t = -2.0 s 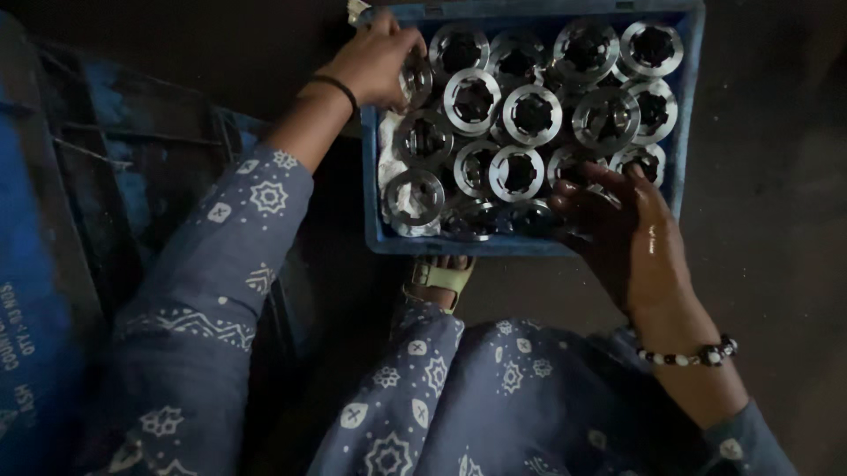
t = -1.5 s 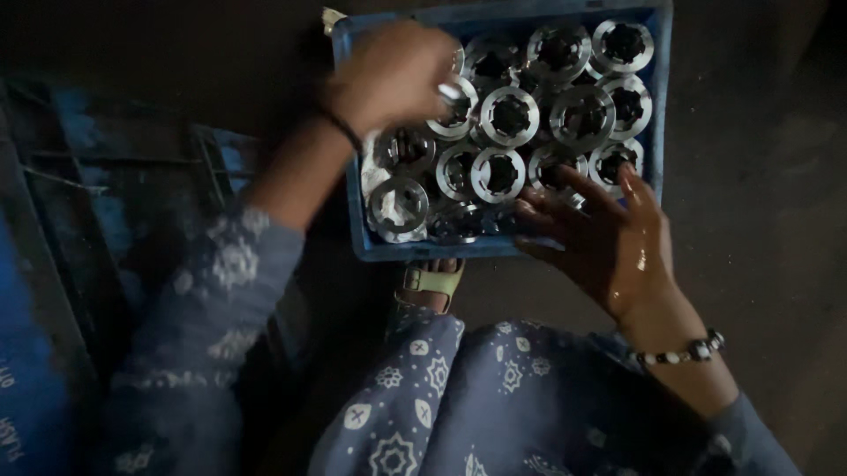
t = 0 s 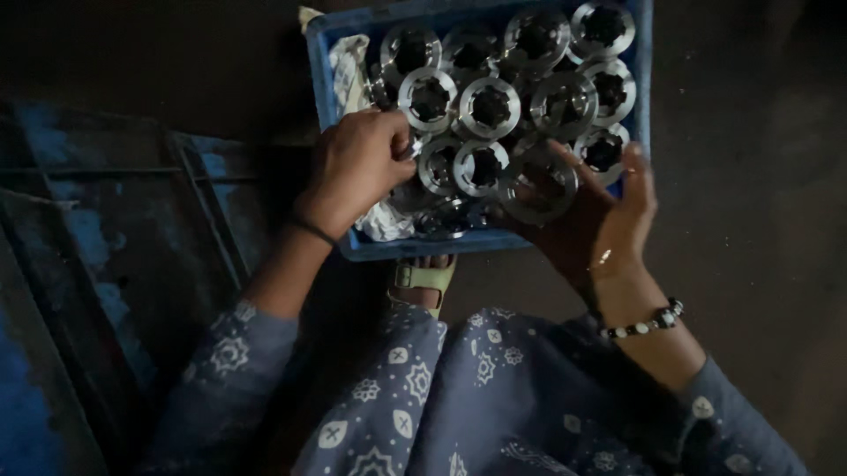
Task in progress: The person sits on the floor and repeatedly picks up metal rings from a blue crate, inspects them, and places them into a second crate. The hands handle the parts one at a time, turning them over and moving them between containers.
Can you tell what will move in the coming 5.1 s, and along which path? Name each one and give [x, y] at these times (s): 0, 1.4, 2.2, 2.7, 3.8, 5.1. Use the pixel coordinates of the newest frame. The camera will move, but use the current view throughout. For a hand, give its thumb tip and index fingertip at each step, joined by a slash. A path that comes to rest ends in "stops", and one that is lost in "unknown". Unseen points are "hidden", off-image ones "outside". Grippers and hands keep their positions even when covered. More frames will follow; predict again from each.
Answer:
notched steel ring: [537, 185] [549, 198] [528, 190] [415, 208] hidden hidden
notched steel ring: [405, 143] [521, 152] [520, 188] [413, 204] hidden hidden
notched steel ring: hidden hidden hidden hidden [444, 201] [526, 135]
left hand: [410, 164]/[398, 152] [477, 122]/[512, 144] [516, 234]/[536, 206] [426, 217]/[424, 201] [440, 197]/[433, 195] [512, 158]/[521, 137]
right hand: [641, 142]/[543, 140] [562, 168]/[551, 142] [598, 143]/[514, 155] [458, 254]/[477, 181] [450, 304]/[449, 265] [551, 110]/[517, 94]

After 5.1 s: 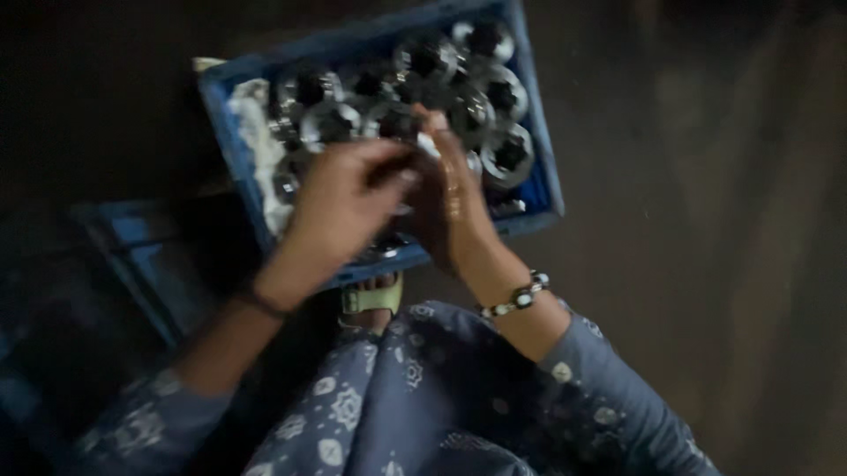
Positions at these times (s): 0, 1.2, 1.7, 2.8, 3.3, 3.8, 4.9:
notched steel ring: [417, 156] [375, 111] [469, 120] [395, 121] stops
notched steel ring: [423, 164] [444, 152] [471, 125] [395, 127] hidden hidden hidden
left hand: [414, 177]/[420, 156] [328, 108]/[357, 108] [475, 178]/[469, 141] [406, 158]/[415, 160] [297, 120]/[268, 105] [278, 97]/[257, 87] [300, 109]/[274, 103]
right hand: [444, 127]/[419, 114] [491, 97]/[417, 91] [476, 94]/[450, 89] [522, 137]/[552, 98] [484, 141]/[507, 100] [488, 144]/[503, 108] [467, 147]/[480, 113]

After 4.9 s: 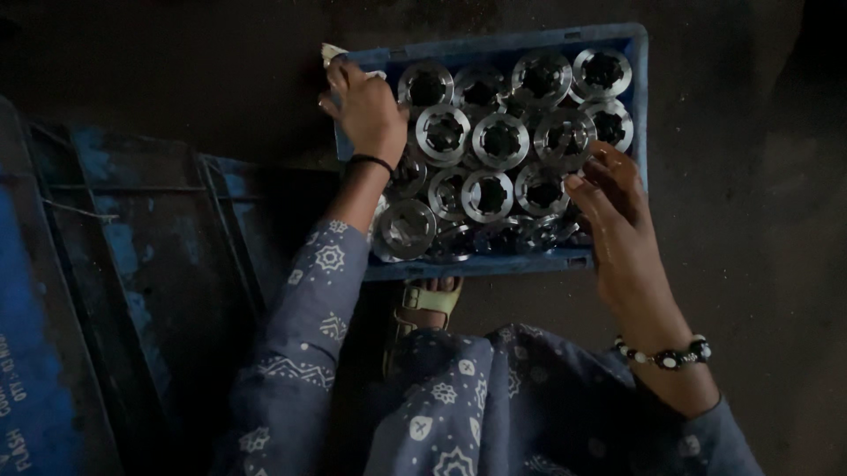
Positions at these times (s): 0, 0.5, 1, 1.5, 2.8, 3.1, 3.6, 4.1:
notched steel ring: [565, 138] [570, 138] [539, 169] [538, 185] [531, 173] [503, 198] [514, 182] [525, 155]
notched steel ring: hidden hidden hidden hidden [397, 114] [387, 101] [492, 180] [515, 151]
left hand: [402, 110]/[380, 101] [388, 79]/[373, 74] [400, 107]/[394, 107] [394, 119]/[375, 98] [403, 94]/[383, 91] [378, 97]/[374, 106] [464, 170]/[472, 131] [513, 164]/[498, 92]
right hand: [577, 179]/[593, 147] [559, 183]/[560, 147] [604, 109]/[510, 116] [609, 122]/[504, 126] [593, 119]/[503, 116] [546, 161]/[498, 160] [569, 175]/[520, 140] [574, 136]/[522, 101]

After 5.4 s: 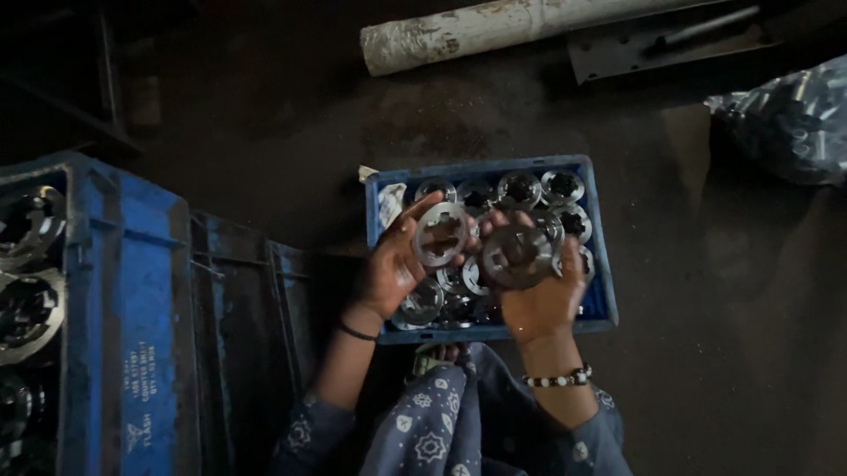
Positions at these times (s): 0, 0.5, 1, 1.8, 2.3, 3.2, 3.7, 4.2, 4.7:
notched steel ring: [516, 257] [494, 273] [507, 233] [515, 222] [512, 218] [512, 224] hidden hidden hidden
notched steel ring: [441, 234] [489, 271] [506, 230] [512, 221] [509, 217] [510, 222] [508, 260] stops
notched steel ring: hidden hidden hidden outside outside outside [241, 357] [450, 287] [402, 235]
notched steel ring: hidden hidden hidden hidden [7, 413] outside [249, 364] [456, 295] [469, 303]
left hand: [410, 222]/[443, 194] [490, 289]/[499, 232] [448, 290]/[451, 250] outside [70, 441]/[24, 345] [28, 465]/outside [276, 414]/[263, 318] [467, 327]/[479, 254] [388, 193]/[429, 192]
right hand: [574, 236]/[517, 213] [514, 243]/[491, 238] [511, 217]/[509, 213] [499, 224]/[515, 206] [495, 221]/[509, 208] [487, 223]/[499, 201] [421, 258]/[357, 259] [509, 253]/[451, 240] [545, 240]/[441, 226]

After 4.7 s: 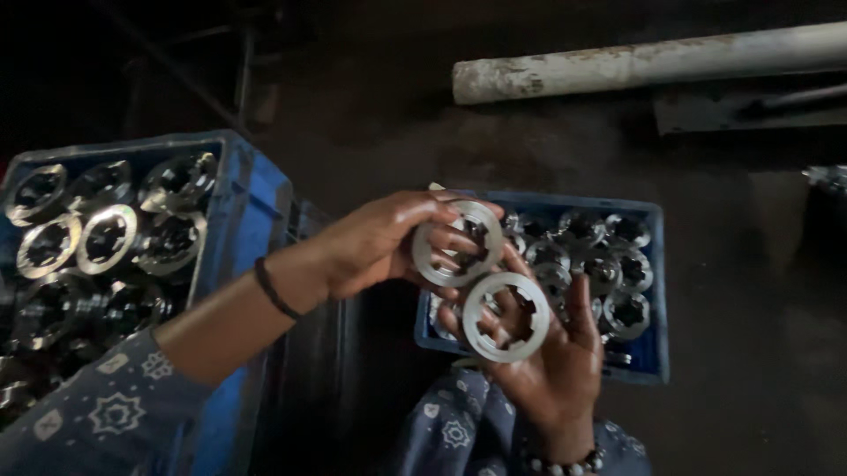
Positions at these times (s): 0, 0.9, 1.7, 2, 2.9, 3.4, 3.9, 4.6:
notched steel ring: [457, 243] [484, 258] [399, 274] [83, 320] [90, 359] stops
notched steel ring: [506, 317] [496, 311] [411, 274] [115, 314] hidden hidden hidden hidden
notched steel ring: hidden hidden hidden hidden [138, 221] [123, 220] [128, 230] [84, 243]
notched steel ring: hidden hidden hidden hidden hidden [129, 225] [201, 274] [223, 289]
left hand: [451, 205]/[487, 212] [483, 281]/[510, 244] [406, 324]/[403, 235] [135, 365]/[99, 273] [175, 259]/[155, 236] [146, 233]/[137, 239] [103, 250]/[146, 249] [1, 236]/[99, 235]
right hand: [588, 273]/[493, 243] [589, 267]/[490, 246] [504, 239]/[418, 239] [485, 224]/[446, 206] [527, 199]/[488, 192] [213, 188]/[172, 166] [213, 205]/[165, 216] [247, 203]/[172, 238]

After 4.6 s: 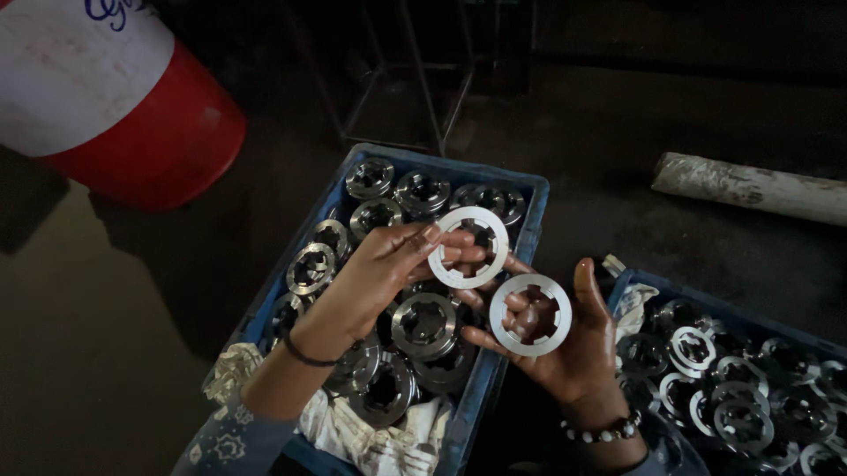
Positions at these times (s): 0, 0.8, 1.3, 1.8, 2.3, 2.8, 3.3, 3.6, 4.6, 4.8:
notched steel ring: [467, 247] [486, 319] [430, 226] hidden hidden hidden hidden hidden hidden hidden
notched steel ring: [531, 315] [493, 326] [433, 232] hidden hidden hidden hidden hidden hidden hidden
notched steel ring: [486, 248] [486, 248] [486, 248] [486, 252] [485, 220] [505, 230] [589, 283] [581, 289] [544, 244] [543, 252]
notched steel ring: hidden hidden hidden hidden [493, 232] [544, 289] [592, 290] [587, 298] [614, 272] [608, 273]
left hand: [434, 227]/[465, 242] [483, 375]/[520, 292] [437, 264]/[447, 201] [475, 296]/[474, 276] [484, 230]/[488, 231] [505, 228]/[508, 241] [534, 280]/[548, 212] [563, 333]/[626, 256] [534, 203]/[591, 232] [537, 212]/[597, 236]
right hand: [593, 259]/[491, 257] [560, 272]/[484, 264] [711, 250]/[623, 194] [701, 257]/[625, 202] [643, 266]/[583, 213] [610, 259]/[539, 230] [658, 254]/[588, 226] [629, 260]/[586, 243] [676, 268]/[616, 250] [672, 265]/[594, 255]

